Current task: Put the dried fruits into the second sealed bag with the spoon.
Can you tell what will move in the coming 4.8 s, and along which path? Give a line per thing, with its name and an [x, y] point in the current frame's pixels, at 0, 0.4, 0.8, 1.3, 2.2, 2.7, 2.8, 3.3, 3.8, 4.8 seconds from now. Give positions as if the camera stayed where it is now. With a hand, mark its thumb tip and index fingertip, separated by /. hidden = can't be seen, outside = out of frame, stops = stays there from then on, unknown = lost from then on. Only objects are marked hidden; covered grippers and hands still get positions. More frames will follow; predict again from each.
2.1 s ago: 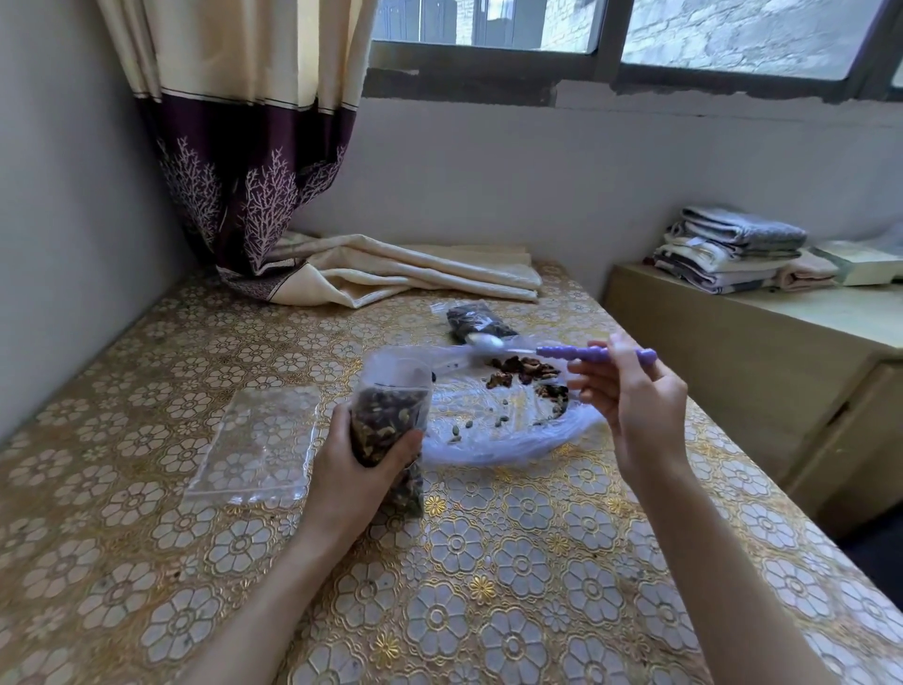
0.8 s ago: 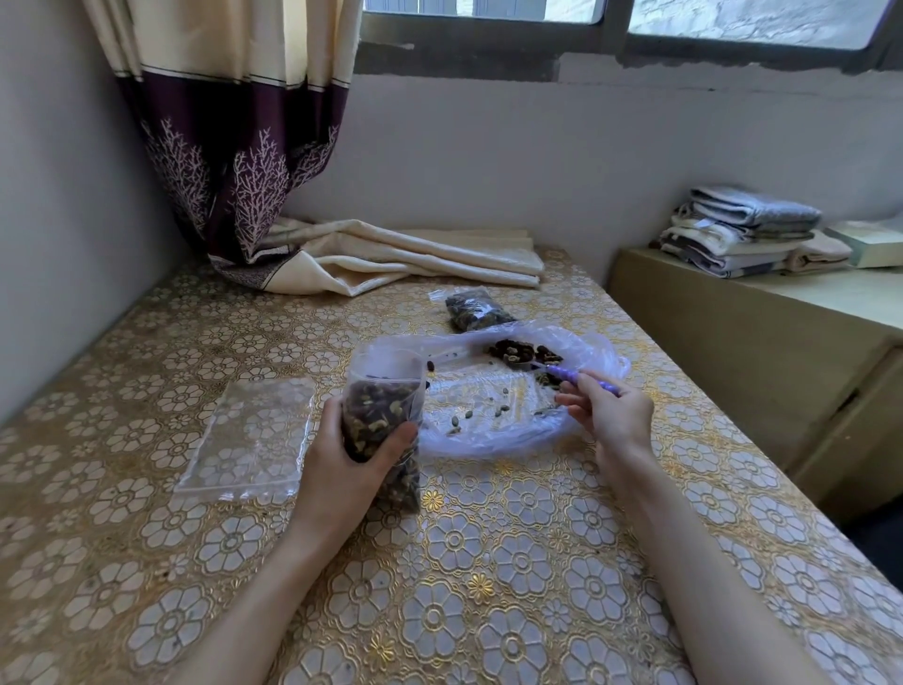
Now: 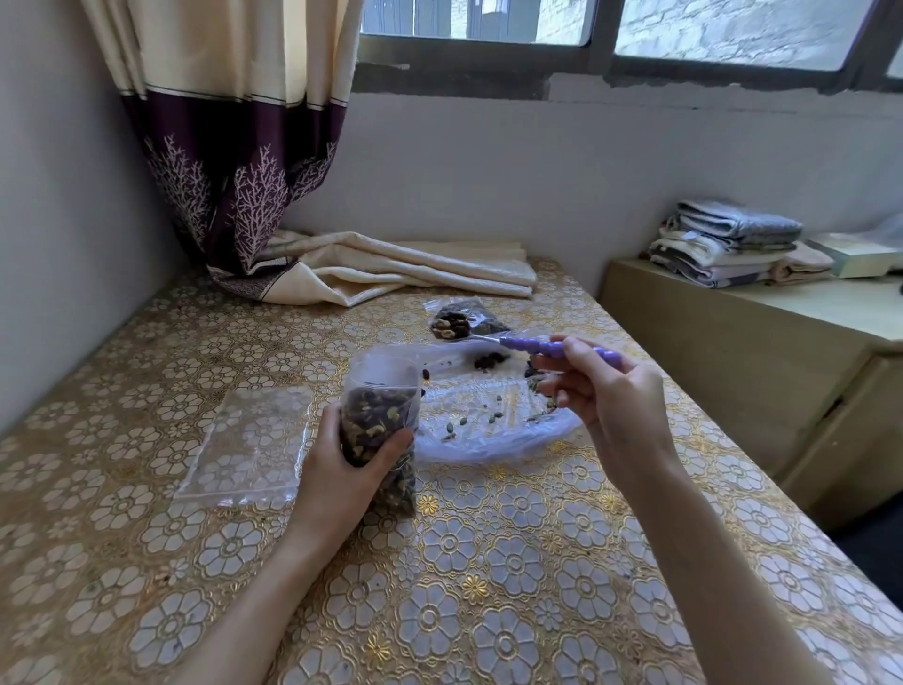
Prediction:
metal spoon with purple handle: [522, 343] [467, 363] [523, 334] [572, 389] [579, 375] [576, 381] [575, 381] [563, 381] [535, 351] [518, 342]
left hand: [409, 438]/[374, 403] [410, 442]/[377, 407] [399, 454]/[382, 391] [403, 453]/[381, 406] [385, 471]/[369, 396] [398, 496]/[380, 418] [397, 489]/[386, 416] [414, 477]/[389, 405] [401, 448]/[379, 400] [405, 438]/[374, 396]
right hand: [565, 342]/[548, 341] [512, 364]/[494, 352] [574, 329]/[558, 330] [611, 370]/[594, 389] [614, 364]/[592, 380] [599, 373]/[590, 376] [600, 376]/[589, 381] [596, 377]/[582, 389] [577, 345]/[556, 350] [570, 340]/[553, 338]

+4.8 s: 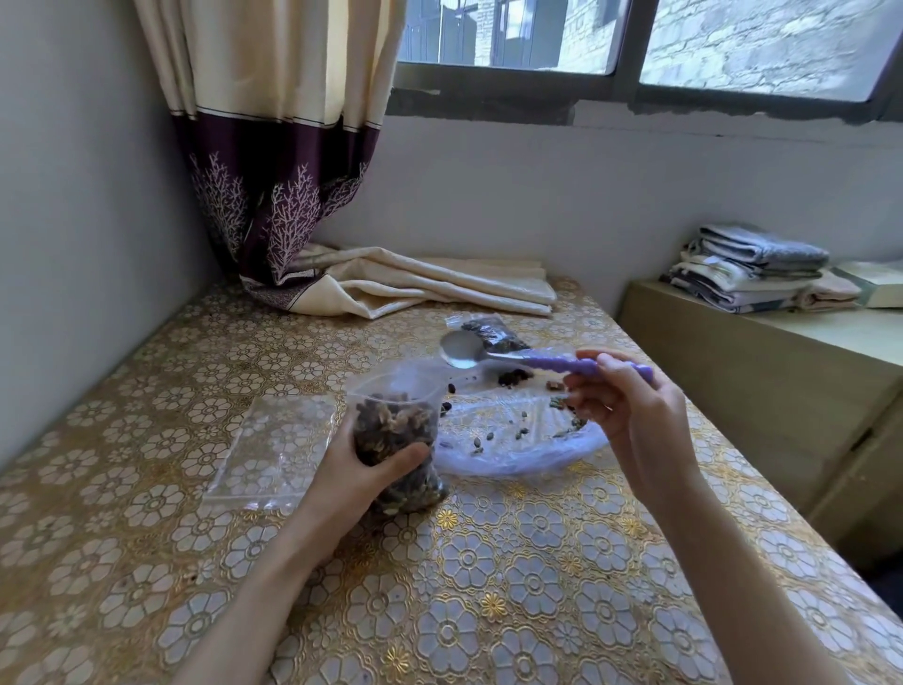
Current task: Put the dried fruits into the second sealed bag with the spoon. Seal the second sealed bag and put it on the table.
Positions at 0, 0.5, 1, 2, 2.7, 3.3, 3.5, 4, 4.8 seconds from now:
metal spoon with purple handle: [545, 362] [580, 429] [612, 452] stops
clear zip bag full of dried fruit: [398, 439] [431, 456] [448, 472] [456, 480] [466, 499] [468, 501] stops
left hand: [431, 451]/[400, 408] [467, 482]/[433, 424] [486, 466]/[465, 412] [440, 428]/[456, 408] [412, 458]/[419, 447] [412, 460]/[416, 457] [417, 463]/[421, 460] [424, 460]/[432, 467] [451, 467]/[448, 465]
right hand: [594, 361]/[578, 359] [606, 431]/[606, 433] [487, 436]/[471, 390] [490, 425]/[480, 416] [511, 431]/[496, 430] [509, 439]/[506, 447] [498, 448]/[500, 453] [494, 444]/[494, 452] [474, 458]/[473, 459]

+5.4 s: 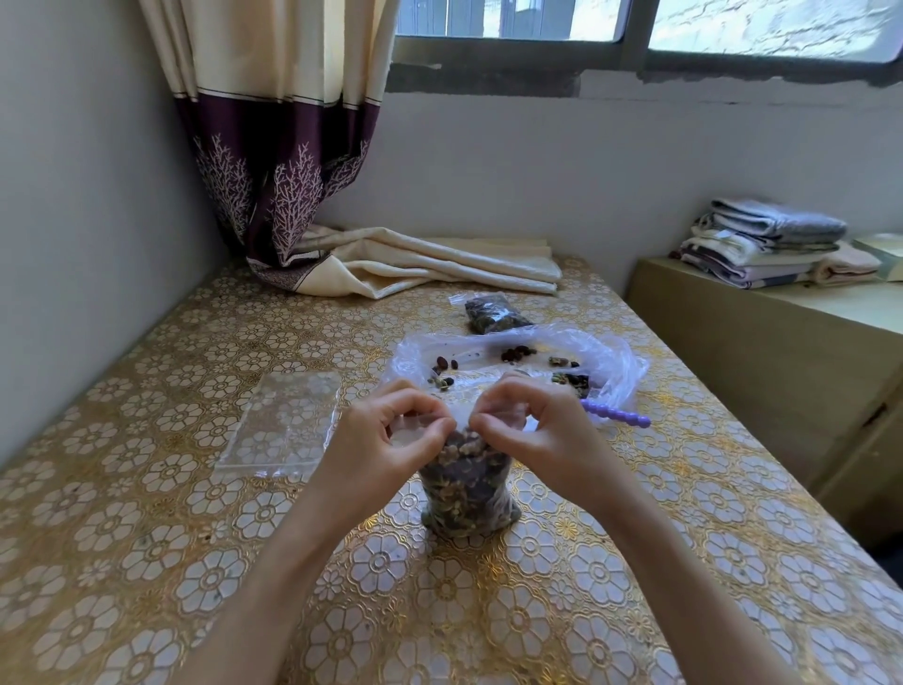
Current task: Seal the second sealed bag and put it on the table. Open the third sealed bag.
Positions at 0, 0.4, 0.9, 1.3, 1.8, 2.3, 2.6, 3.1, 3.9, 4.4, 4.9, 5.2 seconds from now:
clear zip bag full of dried fruit: [466, 470] [468, 473] [468, 469] [464, 471] [458, 464] [447, 278] [434, 299] [424, 314] [434, 315] stops
clear zip bag, mostly empty: [282, 422] [282, 422] [282, 422] [282, 422] [282, 422] [282, 422] [273, 396] [281, 398] [338, 409] [364, 369] [372, 378] [370, 377]
left hand: [453, 426]/[455, 428] [462, 428]/[465, 429] [451, 424]/[443, 428] [436, 432]/[399, 436] [460, 449]/[456, 415] [358, 358]/[360, 333] [330, 410]/[332, 383] [329, 414]/[331, 407] [324, 363]/[320, 380] [416, 411]/[403, 416] [393, 412]/[412, 417] [397, 419]/[408, 424]
right hand: [469, 421]/[469, 423] [468, 428]/[469, 430] [493, 420]/[496, 422] [508, 416]/[510, 426] [480, 470]/[481, 424] [437, 297]/[466, 269] [431, 308]/[457, 296] [436, 314]/[446, 297] [384, 422]/[379, 426] [392, 431]/[402, 444] [391, 431]/[407, 444] [394, 431]/[393, 443]

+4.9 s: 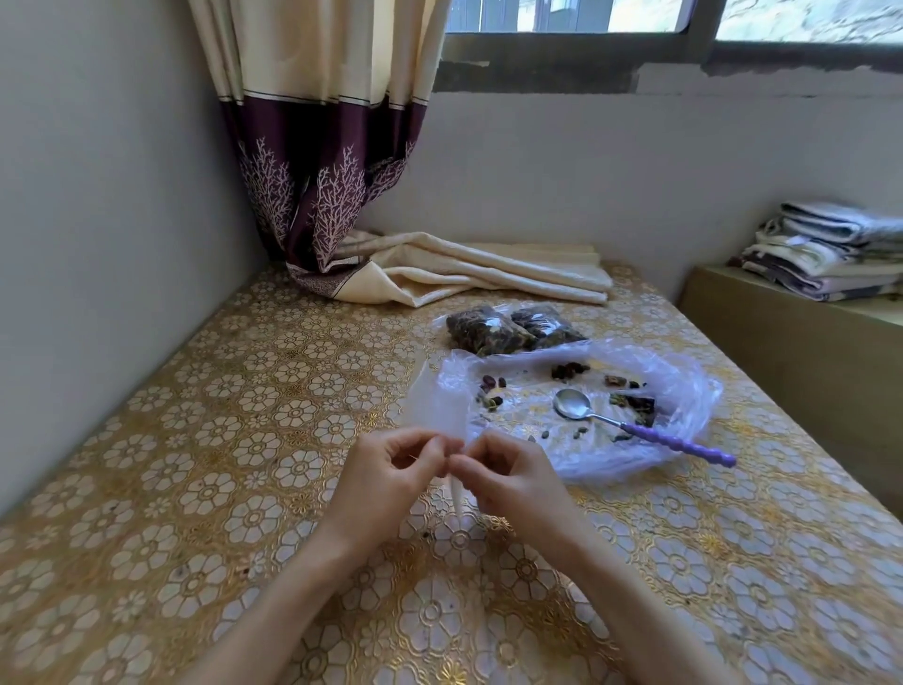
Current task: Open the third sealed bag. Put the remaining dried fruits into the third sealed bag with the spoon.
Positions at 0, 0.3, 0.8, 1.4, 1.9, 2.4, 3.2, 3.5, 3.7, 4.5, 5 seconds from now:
metal spoon with purple handle: [639, 431] [639, 431] [639, 431] [639, 431] [639, 431] [639, 431] [639, 431] [639, 431] [639, 431] [639, 431] [697, 410]
clear zip bag, mostly empty: [437, 415] [434, 413] [432, 414] [449, 418] [424, 394] [405, 390] [412, 443] [444, 452] [450, 448] [469, 450] [545, 410]
left hand: [445, 440]/[466, 447] [448, 447]/[462, 455] [455, 448]/[464, 459] [430, 443]/[423, 459] [455, 461]/[443, 462] [451, 465]/[457, 420] [475, 501]/[467, 405] [454, 481]/[449, 408] [453, 492]/[445, 394] [473, 472]/[451, 402] [542, 422]/[516, 383]
right hand: [443, 461]/[461, 478] [446, 461]/[446, 477] [454, 454]/[457, 471] [506, 414]/[509, 456] [478, 429]/[470, 413] [463, 441]/[467, 379] [445, 475]/[444, 435] [458, 460]/[454, 424] [462, 453]/[462, 413] [665, 446]/[704, 435] [675, 401]/[659, 409]

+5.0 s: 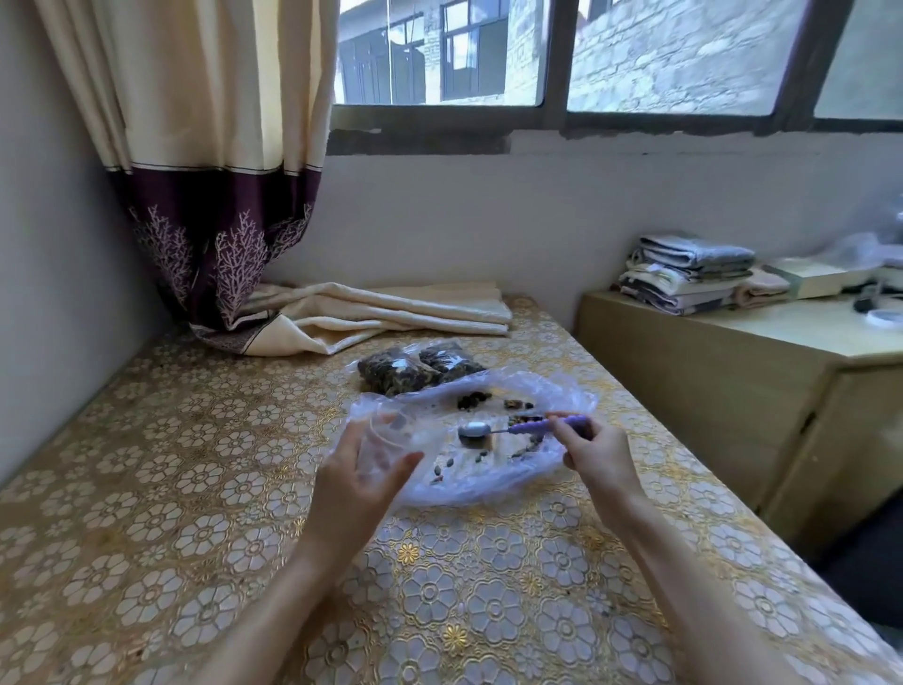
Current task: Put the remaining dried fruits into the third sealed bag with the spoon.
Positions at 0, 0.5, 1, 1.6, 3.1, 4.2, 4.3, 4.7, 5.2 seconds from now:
metal spoon with purple handle: [525, 427] [562, 461] [561, 465] [572, 458] [558, 455] [569, 442] [572, 444] [565, 442] [495, 442]
clear zip bag, mostly empty: [384, 445] [428, 471] [434, 473] [428, 479] [405, 470] stops
left hand: [425, 452]/[403, 421] [449, 495]/[423, 451] [453, 505]/[430, 462] [453, 503]/[430, 459] [432, 476]/[410, 450] [433, 480]/[413, 457] [433, 481]/[413, 457] [434, 483]/[412, 449] [431, 481]/[405, 444]
right hand: [549, 417]/[537, 426] [596, 436]/[583, 456] [583, 448]/[574, 469] [597, 458]/[585, 452] [601, 438]/[585, 451] [592, 447]/[590, 437] [595, 448]/[590, 437] [592, 447]/[583, 440] [538, 438]/[524, 431]

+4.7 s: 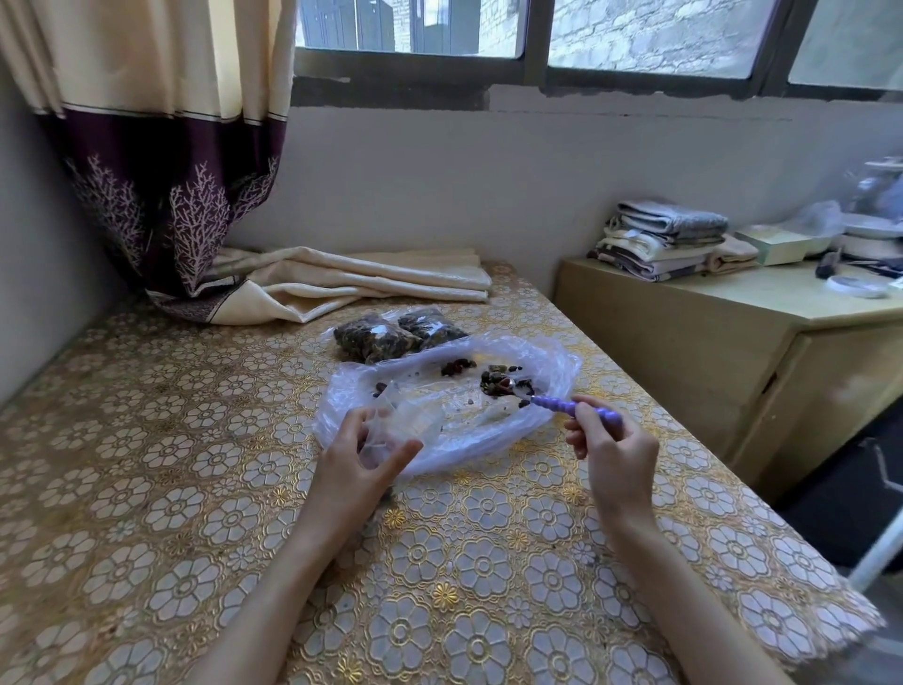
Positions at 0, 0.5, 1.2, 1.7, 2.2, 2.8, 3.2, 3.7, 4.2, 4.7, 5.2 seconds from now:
metal spoon with purple handle: [552, 403] [484, 401] [544, 406] [565, 399] [553, 393] [554, 396] [485, 398] [511, 386] [547, 403] [569, 393] [562, 402]
right hand: [577, 407]/[569, 400] [526, 398]/[512, 391] [591, 390]/[577, 404] [592, 380]/[581, 399] [575, 392]/[571, 383] [583, 396]/[574, 395] [526, 397]/[514, 387] [555, 386]/[543, 382] [582, 400]/[567, 410] [594, 382]/[578, 394] [584, 407]/[581, 400]

